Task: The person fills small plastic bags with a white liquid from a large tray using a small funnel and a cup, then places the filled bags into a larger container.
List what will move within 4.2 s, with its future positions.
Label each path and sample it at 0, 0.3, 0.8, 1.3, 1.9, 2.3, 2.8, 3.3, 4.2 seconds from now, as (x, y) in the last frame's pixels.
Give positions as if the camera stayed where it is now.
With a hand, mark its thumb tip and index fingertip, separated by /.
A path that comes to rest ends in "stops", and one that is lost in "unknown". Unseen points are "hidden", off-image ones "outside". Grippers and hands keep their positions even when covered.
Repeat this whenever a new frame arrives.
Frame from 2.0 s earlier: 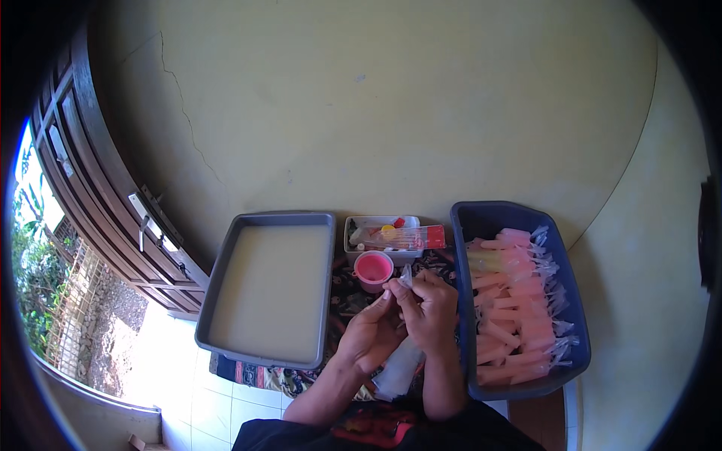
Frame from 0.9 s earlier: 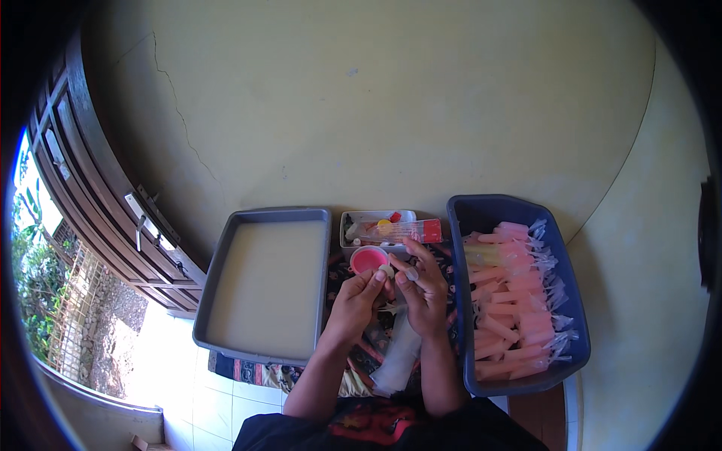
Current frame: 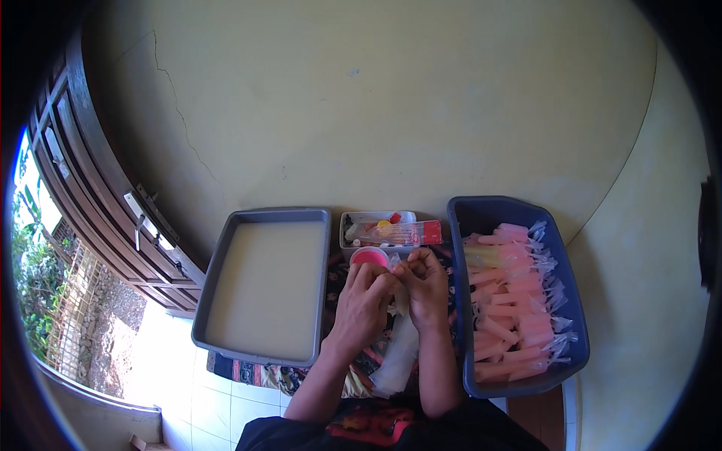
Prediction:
small clear plastic bag: (395, 280) (390, 296) (392, 297) (389, 299) (377, 303) (378, 296) (384, 299) (388, 302) (389, 272)
left hand: (391, 287)/(393, 280) (382, 284)/(385, 273) (384, 289)/(384, 280) (375, 283)/(378, 275) (368, 280)/(368, 268) (358, 285)/(358, 273) (382, 287)/(380, 276) (383, 289)/(382, 282) (375, 263)/(375, 258)
right hand: (399, 263)/(397, 253) (385, 279)/(385, 270) (394, 280)/(395, 274) (385, 284)/(385, 282) (381, 284)/(380, 277) (392, 276)/(387, 276) (391, 275)/(389, 272) (392, 272)/(392, 269) (383, 281)/(406, 245)

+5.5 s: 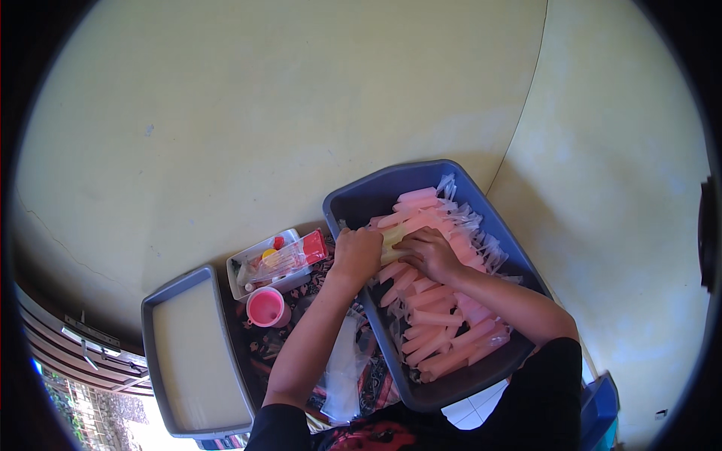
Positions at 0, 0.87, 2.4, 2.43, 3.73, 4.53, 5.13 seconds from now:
small clear plastic bag: hidden hidden (288, 348) (289, 346) (263, 340) (268, 339) (271, 330)
left hand: (373, 258)/(374, 247) (381, 242)/(377, 233) (294, 362)/(287, 349) (295, 363)/(289, 349) (262, 336)/(254, 323) stops
right hand: (404, 261)/(398, 247) (404, 251)/(405, 233) (304, 357)/(298, 336) (306, 357)/(299, 338) (270, 350)/(255, 326) (266, 326)/(267, 317) (279, 314)/(275, 301)

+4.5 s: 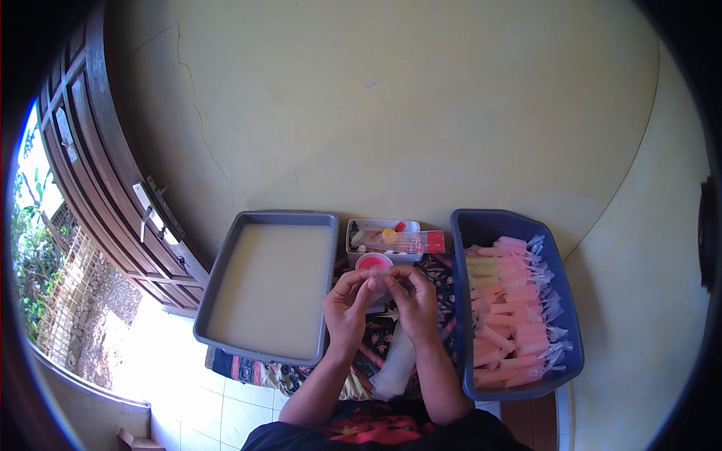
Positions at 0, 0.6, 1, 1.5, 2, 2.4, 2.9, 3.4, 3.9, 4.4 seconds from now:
small clear plastic bag: (378, 290) (370, 289) (368, 297) (367, 301) (367, 304) (365, 302) (357, 303) hidden hidden hidden
small pink funnel: (373, 263) (373, 263) (373, 263) (396, 239) (384, 251) (370, 258) (357, 265) (353, 286) (336, 287) (268, 292)
translucent white plastic cup: (372, 279) (372, 279) (372, 279) (372, 279) (372, 279) (372, 276) (371, 274) (371, 271) (367, 253) (300, 247)
left hand: (371, 281)/(372, 274) (366, 284)/(363, 277) (364, 285)/(361, 280) (366, 285)/(363, 280) (367, 287)/(364, 280) (373, 287)/(347, 263) (366, 289)/(328, 259) (359, 307)/(327, 281) (346, 308)/(306, 282) (286, 312)/(241, 284)
right hand: (383, 278)/(385, 272) (378, 281)/(378, 270) (373, 285)/(372, 281) (407, 256)/(407, 245) (398, 269)/(398, 257) (380, 278)/(376, 266) (371, 282)/(368, 265) (368, 286)/(386, 249) (359, 270)/(392, 226) (306, 270)/(302, 224)

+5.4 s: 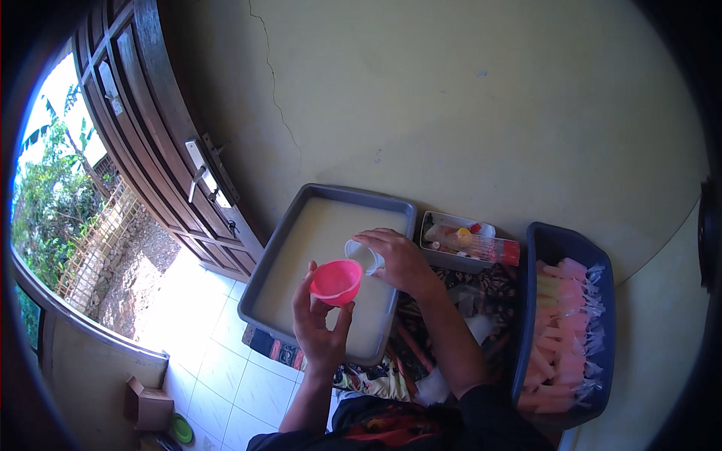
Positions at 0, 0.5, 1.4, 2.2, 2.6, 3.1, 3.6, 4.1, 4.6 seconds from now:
small pink funnel: (336, 282) (353, 282) (450, 277) (439, 272) (441, 270) (442, 267) (443, 264) stops
translucent white plastic cup: (364, 255) (386, 232) (480, 253) (472, 243) (474, 242) (475, 237) (474, 233) (471, 231) (483, 228)
left hand: (349, 304)/(310, 271) (366, 306)/(325, 269) (446, 294)/(434, 260) (436, 291)/(422, 258) (438, 289)/(424, 256) (438, 285)/(425, 254) (438, 282)/(423, 251) (437, 280)/(421, 249) (440, 282)/(414, 247)
right hand: (376, 270)/(356, 236) (386, 260)/(405, 203) (479, 278)/(509, 231) (474, 268)/(482, 230) (475, 266)/(481, 231) (474, 263)/(482, 229) (475, 259)/(477, 227) (471, 258)/(471, 226) (478, 258)/(520, 213)

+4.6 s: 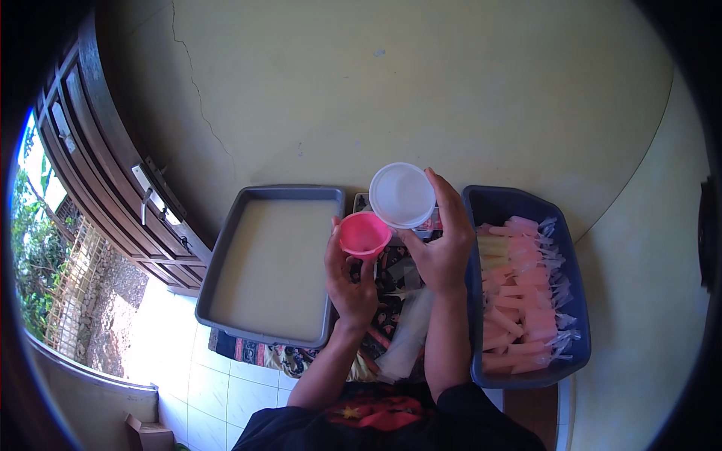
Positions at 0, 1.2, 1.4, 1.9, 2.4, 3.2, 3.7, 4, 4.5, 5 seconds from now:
small clear plastic bag: hidden (326, 318) (325, 318) (323, 318) (330, 307) (386, 283) (384, 283) (383, 282) stops
small pink funnel: (364, 235) (265, 275) (265, 274) (263, 274) (291, 263) (379, 243) (377, 241) (374, 241) (374, 244) (373, 248)
translucent white plastic cup: (403, 196) (313, 228) (310, 232) (310, 241) (332, 213) (422, 211) (412, 210) (411, 210) (400, 226) (399, 250)
left hand: (373, 256)/(336, 225) (304, 303)/(251, 270) unknown
right hand: (400, 225)/(429, 172) (320, 248)/(312, 204) (318, 249)/(301, 213) (320, 252)/(296, 226) (334, 237)/(343, 187) (422, 235)/(443, 186) (415, 235)/(417, 191) (412, 233)/(427, 185) (390, 244)/(419, 210) (380, 265)/(403, 232)

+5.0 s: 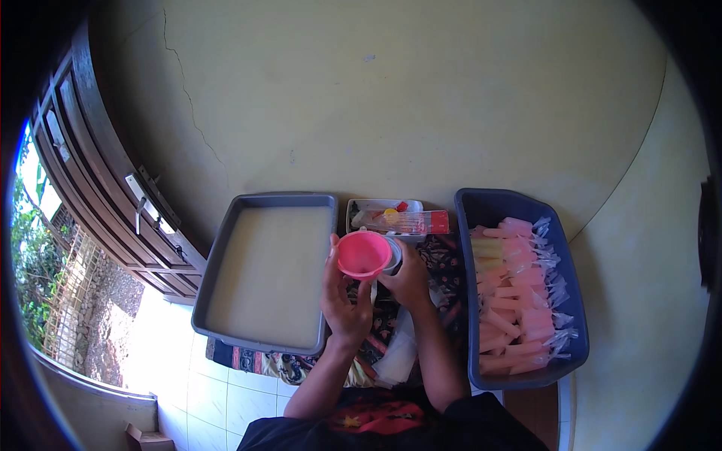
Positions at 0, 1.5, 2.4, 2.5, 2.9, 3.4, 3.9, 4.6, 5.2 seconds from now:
small clear plastic bag: (373, 292) (370, 281) (381, 276) (384, 284) (387, 280) (398, 271) (411, 279) (410, 277) (393, 249)
small pink funnel: (364, 255) (381, 250) stops
translucent white plastic cup: (393, 255) (382, 272) (382, 272) (382, 272) (382, 272) (382, 272) (382, 272) (382, 272) hidden
left hand: (370, 277)/(333, 245) (366, 266)/(352, 253) (384, 253)/(368, 241) (382, 254)/(368, 240) (384, 275)/(384, 256) (396, 278)/(397, 267) (405, 298)/(403, 292) (391, 264)/(405, 270) (375, 257)/(387, 275)
right hand: (374, 270)/(396, 237) (372, 260)/(397, 229) (375, 270)/(378, 254) (378, 266)/(379, 253) (380, 261)/(377, 258) (401, 248)/(396, 266) (435, 238)/(420, 257) (412, 280)/(406, 290) (434, 266)/(416, 261)

